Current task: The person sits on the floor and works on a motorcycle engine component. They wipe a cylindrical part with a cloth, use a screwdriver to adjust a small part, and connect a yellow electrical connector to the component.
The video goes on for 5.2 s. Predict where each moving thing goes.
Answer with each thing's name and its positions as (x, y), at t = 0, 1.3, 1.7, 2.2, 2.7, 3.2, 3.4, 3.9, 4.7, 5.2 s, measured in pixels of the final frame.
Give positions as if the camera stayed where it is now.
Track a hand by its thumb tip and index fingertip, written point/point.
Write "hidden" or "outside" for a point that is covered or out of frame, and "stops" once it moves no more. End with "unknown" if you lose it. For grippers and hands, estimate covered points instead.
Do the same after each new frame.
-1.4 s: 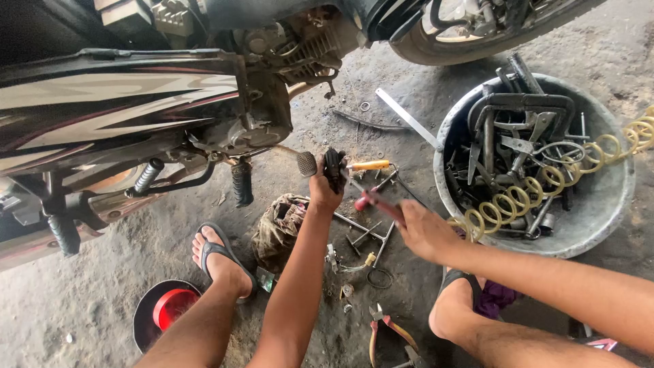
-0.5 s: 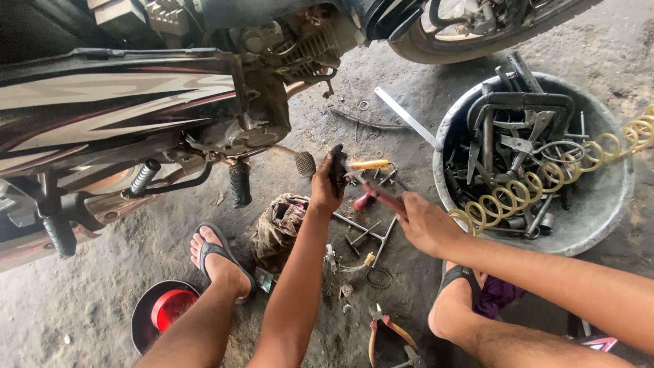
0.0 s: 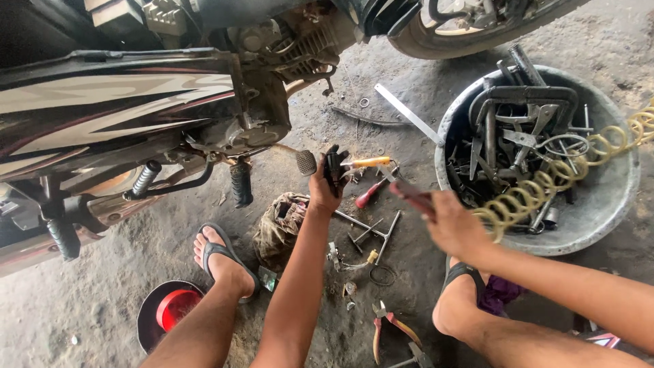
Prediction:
red air blow gun: (412, 195) hidden hidden (513, 201) stops
motor armature with shaft: (333, 170) (431, 193) (456, 185) (478, 187) (540, 250) (502, 255) (501, 251) (520, 266) (534, 260) (513, 265)
dirty patterned rag: (280, 228) (283, 228) (265, 226) (289, 252) (456, 236) (469, 257) (454, 255) (454, 241) (448, 234) (457, 248)
yellow coiled air hose: (562, 174) outside stops
left hand: (317, 154)/(334, 147) (295, 216)/(277, 229) (265, 218)/(250, 223) (266, 229)/(277, 218) (447, 200)/(458, 170) (486, 248)/(499, 222) (478, 254)/(500, 222) (466, 233)/(469, 224) (448, 226)/(459, 207) (452, 231)/(466, 202)
right hand: (425, 215)/(429, 199) (428, 199)/(430, 198) (459, 193)/(457, 179) (488, 184)/(480, 192) (557, 281)/(544, 231) (504, 292)/(517, 258) (508, 284)/(515, 264) (524, 277)/(520, 267) (537, 294)/(554, 263) (511, 293)/(525, 263)

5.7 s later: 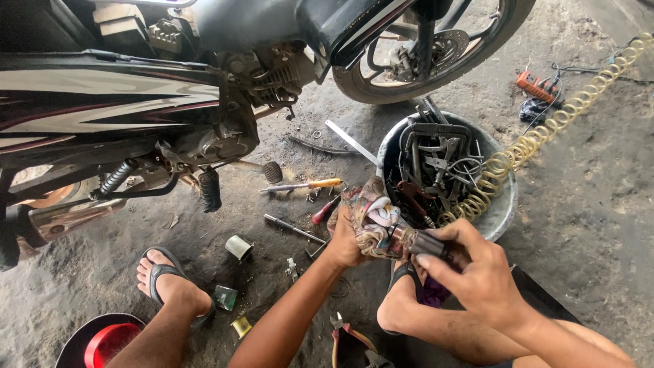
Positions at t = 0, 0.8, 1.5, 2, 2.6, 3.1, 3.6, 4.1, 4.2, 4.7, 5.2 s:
motor armature with shaft: (422, 243) (419, 248) (422, 240) (413, 242) (411, 240) (412, 241) (416, 242) (404, 233) (403, 236) (398, 229) (435, 215)
dirty patterned rag: (373, 222) (368, 221) (358, 217) (381, 228) (377, 229) (378, 229) (380, 228) (373, 229) (376, 228) (375, 227) (366, 219)
left hand: (364, 216)/(373, 197) (356, 208)/(366, 192) (337, 193)/(367, 195) (367, 205)/(383, 205) (369, 207)/(383, 205) (375, 212)/(386, 207) (378, 216)/(386, 209) (380, 215)/(386, 208) (380, 214)/(385, 206) (382, 215)/(386, 205) (410, 226)/(400, 218)
right hand: (425, 264)/(434, 243) (422, 269)/(431, 244) (430, 265)/(438, 238) (417, 265)/(426, 247) (417, 257)/(423, 244) (415, 265)/(426, 242) (416, 261)/(434, 246) (410, 252)/(415, 238) (413, 241)/(405, 243) (417, 227)/(398, 244) (422, 229)/(426, 209)

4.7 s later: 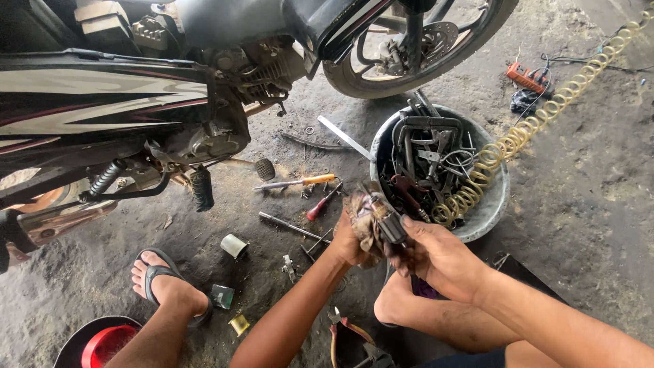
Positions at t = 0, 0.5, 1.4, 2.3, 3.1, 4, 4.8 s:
red air blow gun: (404, 189) (404, 189) (404, 189) (404, 189) (404, 189) (404, 189) (318, 189)
motor armature with shaft: (389, 224) (425, 208) (422, 176) (379, 205) (325, 250) (312, 266) (312, 266)
dirty patterned rag: (368, 223) (357, 215) (302, 192) (225, 350) outside stops
cylindrical metal motor housing: (234, 245) (234, 245) (234, 245) (234, 245) hidden (254, 226) (210, 229)
yellow coiled air hose: (535, 124) (535, 124) (535, 124) (535, 124) (535, 124) (535, 124) (416, 198)
left hand: (375, 211)/(378, 201) (402, 221)/(391, 213) (315, 186)/(321, 185) (201, 345)/(211, 343) (224, 268)/(225, 262) (234, 259)/(223, 240) (236, 231)/(218, 220)
right hand: (408, 221)/(391, 239) (413, 223)/(416, 203) (413, 191)/(426, 180) (369, 220)/(375, 212) (317, 259)/(326, 260) (348, 224)/(353, 218) (355, 188)/(360, 194)

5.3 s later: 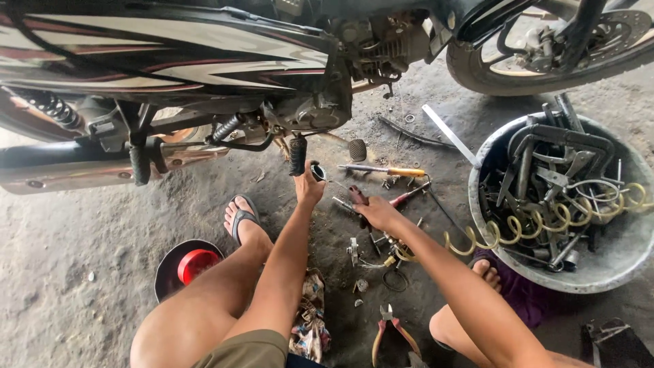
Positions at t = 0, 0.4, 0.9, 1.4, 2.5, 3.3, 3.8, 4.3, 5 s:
red air blow gun: (359, 198) (349, 193) (347, 193) (346, 193) (344, 191) (340, 192) (336, 196) (329, 197) (325, 197)
cylindrical metal motor housing: (317, 173) (316, 173) (313, 174) (312, 175) (311, 175) (308, 180) stops
yellow coiled air hose: (531, 223) (525, 221) (525, 223) (524, 224) (522, 221) (521, 224) (516, 229) (510, 229) (503, 227)
left hand: (323, 183)/(317, 165) (319, 181)/(317, 166) (316, 183)/(311, 169) (319, 186)/(307, 173) (321, 188)/(307, 174) (316, 188)/(307, 185) (313, 195)/(302, 191) stops
right hand: (353, 211)/(361, 221) (344, 200)/(354, 207) (344, 200)/(352, 206) (344, 201)/(350, 207) (342, 197)/(348, 203) (337, 197)/(346, 201) (331, 199)/(339, 204) (327, 198)/(330, 208) (323, 196)/(326, 205)

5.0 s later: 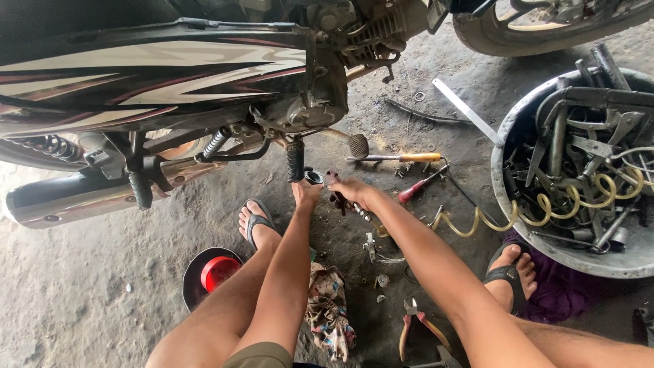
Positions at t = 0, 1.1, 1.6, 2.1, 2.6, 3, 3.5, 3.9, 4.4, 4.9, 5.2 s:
left hand: (327, 188)/(314, 181) (325, 187)/(310, 180) (323, 184)/(313, 187) (333, 184)/(316, 182) (332, 185)/(317, 182) (330, 185)/(316, 179) (327, 186)/(316, 179) (315, 176)/(315, 169) (314, 180)/(309, 173) (322, 181)/(312, 176) (327, 182)/(315, 178)

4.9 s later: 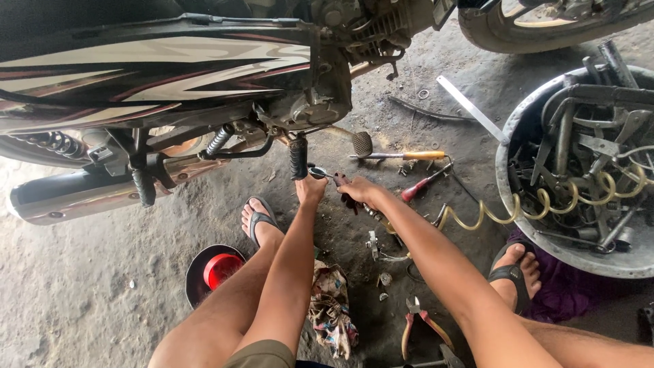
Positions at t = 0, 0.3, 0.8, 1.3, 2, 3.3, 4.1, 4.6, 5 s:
red air blow gun: (342, 185) (341, 185) (341, 184) (341, 185) (340, 184) hidden (633, 248) outside outside
cylindrical metal motor housing: (317, 173) (316, 175) (316, 175) (315, 173) (318, 174) (329, 167) (478, 192) (487, 114) (480, 86)
yellow coiled air hose: (541, 203) (539, 202) (538, 203) (541, 202) (540, 199) outside stops
left hand: (323, 178)/(314, 173) (329, 178)/(317, 175) (326, 182)/(316, 176) (322, 181)/(317, 182) (335, 179)/(320, 176) (343, 173)/(332, 164) (468, 207)/(472, 153) (505, 144)/(463, 81) (473, 140)/(451, 98)
right hand: (340, 191)/(349, 195) (341, 189)/(349, 196) (340, 187)/(347, 196) (338, 188)/(345, 196) (339, 189)/(346, 198) (396, 187)/(383, 170) (539, 187)/(542, 179) (475, 144)/(479, 122) (459, 124)/(489, 68)

